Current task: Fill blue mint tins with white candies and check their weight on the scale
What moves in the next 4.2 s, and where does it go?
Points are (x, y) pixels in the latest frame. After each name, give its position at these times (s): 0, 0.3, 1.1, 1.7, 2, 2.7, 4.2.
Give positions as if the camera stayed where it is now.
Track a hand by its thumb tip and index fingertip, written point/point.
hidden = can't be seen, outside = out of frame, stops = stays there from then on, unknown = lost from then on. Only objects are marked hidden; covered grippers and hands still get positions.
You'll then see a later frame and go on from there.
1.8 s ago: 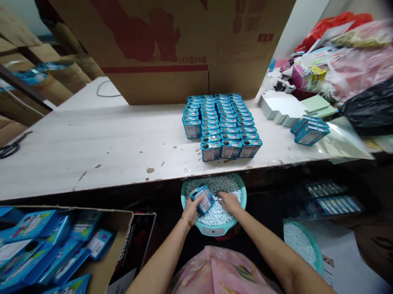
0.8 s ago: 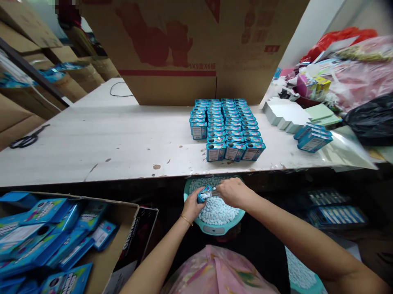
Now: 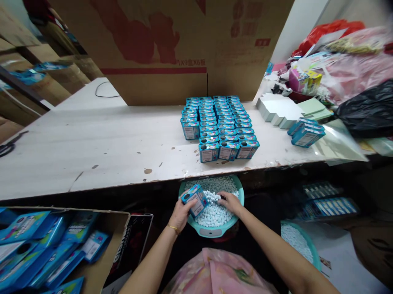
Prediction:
left hand: (196, 199)/(194, 191) (194, 204)/(191, 191) (201, 203)/(201, 189) (198, 199)/(195, 190) (192, 203)/(188, 191) (200, 204)/(200, 190) (200, 207)/(200, 191)

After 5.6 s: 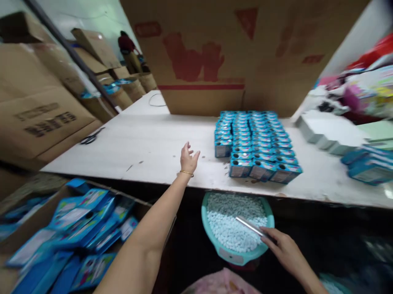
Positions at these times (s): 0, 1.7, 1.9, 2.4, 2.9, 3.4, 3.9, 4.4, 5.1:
blue mint tin: hidden hidden (122, 235) (184, 241) (202, 288) (199, 273) (220, 214) (231, 214) (227, 215)
narrow metal scoop: (253, 229) (241, 238) (242, 233) (243, 233) (254, 226) (239, 219) (248, 212) (248, 215) (240, 219)
right hand: (265, 238)/(259, 230) (249, 250)/(248, 240) (248, 243)/(246, 234) (253, 243)/(248, 236) (263, 231)/(260, 230) (240, 221)/(239, 215) (256, 219)/(251, 210) (252, 219)/(252, 218) (239, 222)/(238, 217)

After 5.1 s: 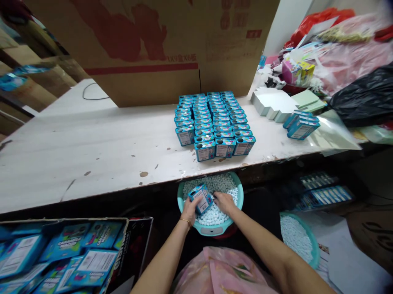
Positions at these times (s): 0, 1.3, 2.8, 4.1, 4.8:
blue mint tin: (201, 198) (201, 195) (199, 195) (191, 197) (194, 198)
narrow metal scoop: (214, 198) (211, 194) (212, 195) (213, 193) (205, 197)
left hand: (201, 196)/(199, 193) (202, 200)/(201, 188) (199, 203)/(199, 189) (194, 204)/(191, 191) (196, 205)/(195, 191)
right hand: (214, 201)/(213, 197) (218, 197)/(219, 193) (217, 199)/(216, 193) (222, 197)/(219, 192) (214, 200)/(215, 196)

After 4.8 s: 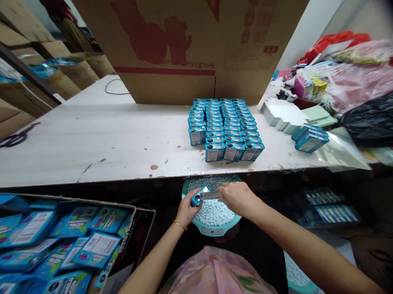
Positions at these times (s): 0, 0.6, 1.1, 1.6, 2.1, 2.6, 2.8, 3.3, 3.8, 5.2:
blue mint tin: (199, 197) (197, 183) (189, 197) (202, 198) (200, 198) (189, 156) (198, 141) stops
narrow metal scoop: (212, 195) (232, 197) (222, 200) (219, 198) (222, 196) (224, 200) (221, 206) (225, 205) (223, 207) (216, 193)
left hand: (202, 202)/(201, 190) (197, 192)/(198, 175) (190, 205)/(190, 192) (200, 206)/(202, 192) (201, 204)/(201, 191) (194, 160)/(190, 151) (195, 146)/(185, 135) (111, 234)/(106, 223) unknown
right hand: (221, 198)/(222, 196) (240, 201)/(237, 197) (228, 203)/(225, 199) (228, 202)/(223, 198) (232, 201)/(226, 196) (233, 205)/(229, 201) (230, 210)/(226, 206) (232, 209)/(231, 205) (229, 211)/(229, 207) (223, 198)/(220, 193)

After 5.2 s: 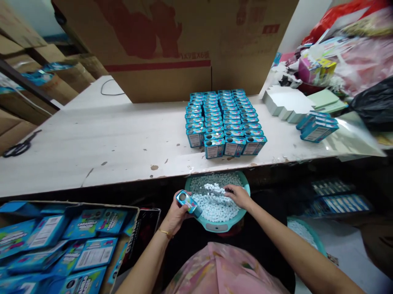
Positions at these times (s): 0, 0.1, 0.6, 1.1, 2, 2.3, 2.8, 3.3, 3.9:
blue mint tin: (189, 203) (194, 202) (212, 198) (208, 197) (192, 192) (206, 193) stops
left hand: (190, 203)/(187, 192) (197, 202)/(193, 191) (218, 205)/(207, 189) (215, 204)/(203, 189) (194, 196)/(189, 188) (207, 197)/(204, 188) (205, 196)/(200, 188) (203, 192)/(201, 189) (208, 197)/(205, 188)
right hand: (226, 194)/(223, 190) (230, 192)/(226, 187) (227, 195)/(227, 193) (229, 191)/(229, 191) (230, 195)/(226, 190) (228, 196)/(225, 191) (237, 194)/(237, 192) (222, 198)/(220, 195) (229, 195)/(226, 189)

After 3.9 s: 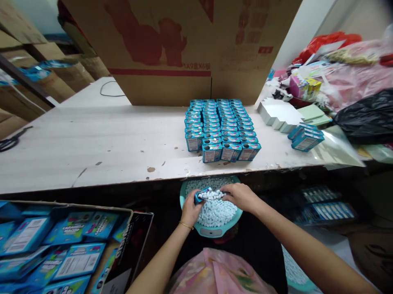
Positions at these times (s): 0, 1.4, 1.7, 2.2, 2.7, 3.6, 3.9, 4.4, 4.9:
blue mint tin: (202, 196) (193, 195) (201, 197) (197, 198) (186, 198) (200, 198) (196, 197) (196, 198) (188, 188)
narrow metal scoop: (217, 194) (220, 194) (215, 196) (218, 195) (212, 200) (210, 197) (214, 193) (216, 191) (224, 191)
left hand: (204, 200)/(201, 191) (196, 200)/(191, 192) (202, 202)/(200, 193) (200, 203)/(197, 193) (189, 202)/(184, 195) (200, 203)/(198, 194) (201, 202)/(197, 194) (202, 202)/(196, 193) (186, 195)/(193, 182)
right hand: (225, 199)/(221, 192) (229, 198)/(225, 194) (222, 200)/(222, 197) (229, 199)/(228, 196) (214, 203)/(212, 199) (218, 200)/(218, 201) (224, 196)/(223, 194) (225, 195)/(221, 190) (234, 195)/(230, 191)

